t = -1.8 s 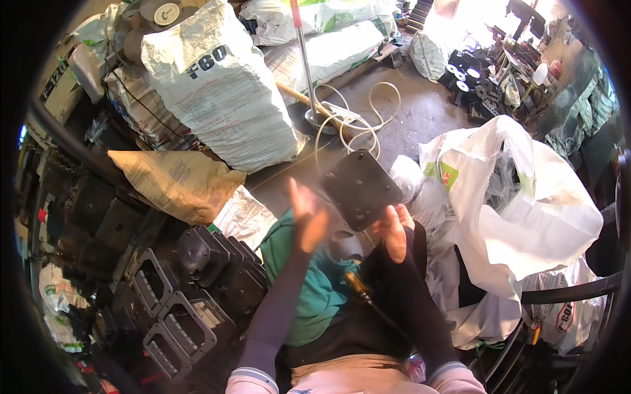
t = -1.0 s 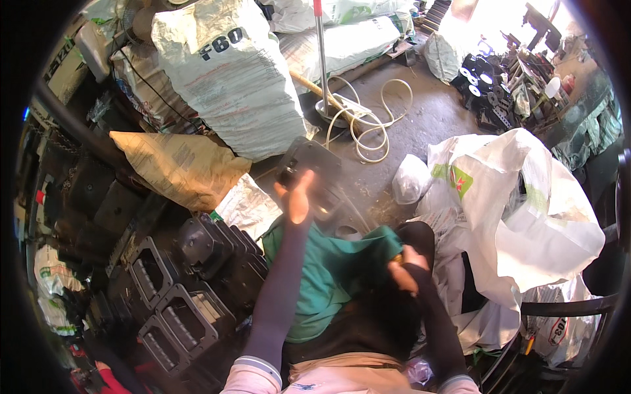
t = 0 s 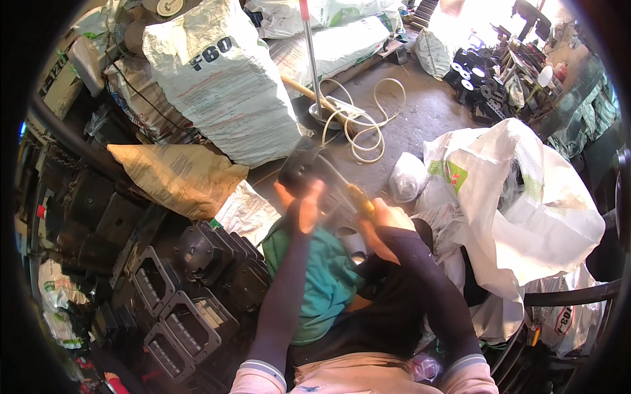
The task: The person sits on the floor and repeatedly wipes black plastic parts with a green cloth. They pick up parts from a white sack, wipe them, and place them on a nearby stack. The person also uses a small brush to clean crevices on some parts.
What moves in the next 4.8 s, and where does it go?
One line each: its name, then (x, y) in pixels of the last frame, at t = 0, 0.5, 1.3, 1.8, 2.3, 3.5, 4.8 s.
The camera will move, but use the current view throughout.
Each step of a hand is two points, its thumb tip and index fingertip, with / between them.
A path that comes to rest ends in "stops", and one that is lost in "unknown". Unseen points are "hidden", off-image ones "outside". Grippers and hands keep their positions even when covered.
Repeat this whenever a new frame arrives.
black plastic handle housing: (310, 174) (309, 173) (322, 172) (312, 181) (314, 183) (320, 201) (330, 213)
yellow air blow gun: (362, 202) (385, 244) (389, 250) (384, 263) (360, 300) stops
left hand: (318, 183)/(294, 168) (301, 178)/(289, 168) (309, 182)/(301, 162) (299, 179)/(290, 176) (279, 176)/(302, 169) (294, 195)/(312, 180) (335, 224)/(328, 192)
right hand: (358, 220)/(372, 215) (382, 259)/(385, 252) (382, 265)/(386, 256) (373, 278)/(384, 271) (355, 258)/(365, 260) (317, 209)/(304, 183) (332, 210)/(328, 192)

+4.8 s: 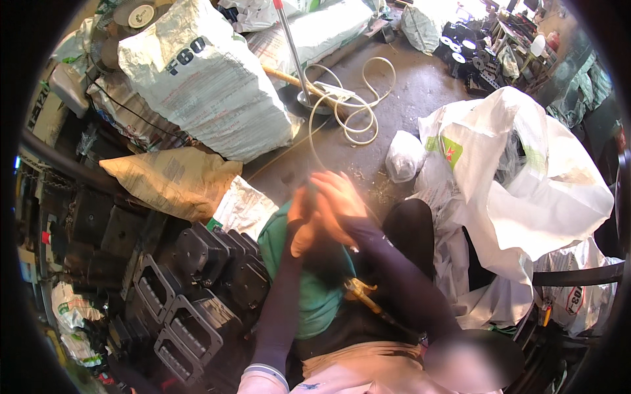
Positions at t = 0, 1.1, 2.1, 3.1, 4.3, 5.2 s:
black plastic handle housing: (317, 202) (282, 235) (292, 233) (309, 239) (290, 262) (280, 259)
green cloth: (311, 266) (314, 274) (329, 270) stops
left hand: (323, 213)/(315, 180) (250, 246)/(272, 226) (249, 247)/(266, 227) (268, 253)/(266, 225) (259, 267)/(263, 238) (268, 260)/(277, 246)
right hand: (321, 198)/(315, 180) (289, 255)/(285, 215) (313, 275)/(331, 227) (341, 255)/(350, 238) (318, 299)/(311, 266) (262, 252)/(249, 220)

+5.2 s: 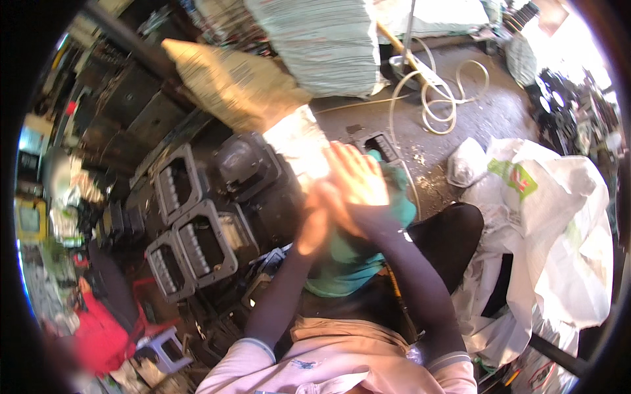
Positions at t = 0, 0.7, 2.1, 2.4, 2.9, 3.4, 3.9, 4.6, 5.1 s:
black plastic handle housing: (340, 202) (361, 239) (193, 336) (189, 334) (191, 324) (190, 317) hidden hidden hidden
left hand: (326, 198)/(339, 188) (364, 271)/(341, 223) (181, 337)/(183, 338) (178, 341)/(179, 345) (193, 330)/(192, 331) (197, 321)/(197, 323) (241, 315)/(239, 315) (357, 159)/(344, 153) (372, 162)/(386, 152)
right hand: (327, 187)/(329, 148) (443, 215)/(435, 208) (426, 218)/(425, 208) (426, 216)/(426, 206) (429, 211)/(430, 200) (426, 216)/(428, 203) (425, 212)/(427, 204) (420, 209)/(420, 208) (401, 262)/(399, 259)

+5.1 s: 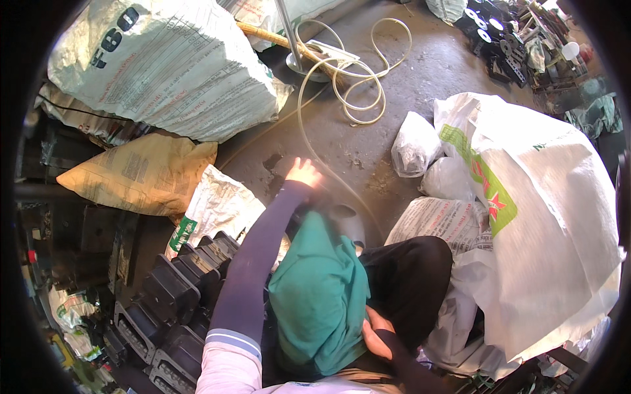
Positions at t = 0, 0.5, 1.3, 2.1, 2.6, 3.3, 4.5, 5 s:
black plastic handle housing: (308, 189) (277, 139) (262, 164) (259, 163) (257, 166) (261, 167) (280, 162) (297, 151)
yellow air blow gun: hidden hidden (414, 322) (530, 351) (514, 358) (421, 365) (347, 267) (313, 248)
green cloth: (318, 294) (318, 294) (314, 309) (349, 344) (346, 349) (311, 358) (294, 340) (294, 340)
left hand: (303, 194)/(314, 177) (277, 143)/(247, 134) (252, 164)/(270, 158) (244, 166)/(262, 161) (242, 165)/(266, 160) (250, 166)/(264, 159) (276, 167)/(278, 164) (288, 160)/(272, 161)
right hand: (363, 315)/(363, 304) (346, 347)/(360, 314) (431, 303)/(415, 293) (515, 363)/(536, 327) (500, 360)/(528, 341) (438, 359)/(425, 336) (336, 266)/(359, 249) (304, 247)/(326, 224)

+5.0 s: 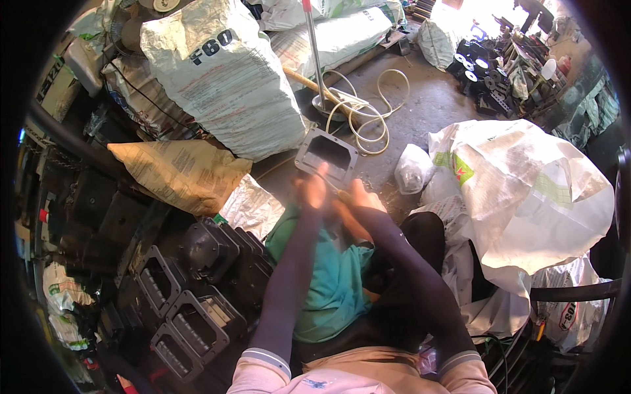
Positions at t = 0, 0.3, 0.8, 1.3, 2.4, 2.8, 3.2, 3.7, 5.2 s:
black plastic handle housing: (327, 157) (330, 155) (325, 156) (312, 157) (319, 156) (319, 154) (330, 152) (326, 152) (314, 155)
yellow air blow gun: (344, 197) (342, 186) (359, 180) (365, 200) (361, 193) (363, 199) (361, 185) (354, 180) (369, 187)
right hand: (336, 204)/(350, 193) (336, 186)/(353, 178) (349, 183)/(367, 180) (355, 207)/(372, 201) (352, 200)/(368, 194) (355, 204)/(370, 199) (352, 191)/(359, 188) (347, 186)/(358, 184) (358, 195)/(375, 191)

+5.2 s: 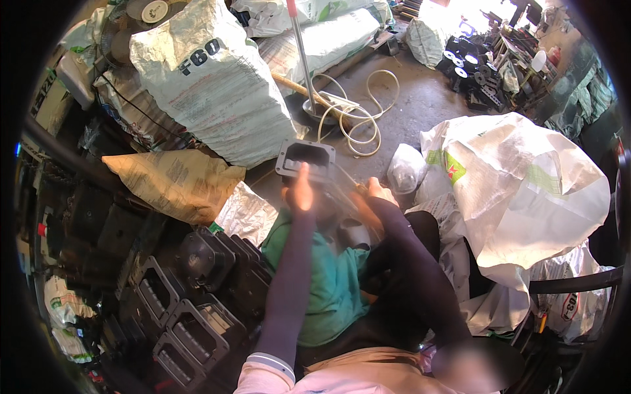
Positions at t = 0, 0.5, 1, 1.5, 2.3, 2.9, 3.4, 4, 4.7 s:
black plastic handle housing: (306, 160) (309, 159) (315, 159) (320, 155) (311, 157) (312, 158) (309, 155) (314, 161) (337, 180)
yellow air blow gun: (361, 189) (355, 196) (349, 191) (338, 175) (355, 182) (367, 185) (358, 196) (356, 206) (400, 195)
left hand: (303, 165)/(293, 176) (304, 166)/(291, 175) (310, 169)/(298, 176) (316, 170)/(299, 171) (307, 166)/(289, 169) (308, 164)/(293, 177) (303, 166)/(295, 174) (326, 172)/(299, 158) (335, 182)/(344, 164)
right hand: (349, 198)/(367, 193) (350, 197)/(369, 192) (340, 199)/(355, 194) (330, 180)/(347, 176) (349, 189)/(365, 184) (359, 189)/(376, 186) (352, 202)/(365, 196) (350, 208)/(368, 197) (391, 200)/(406, 192)

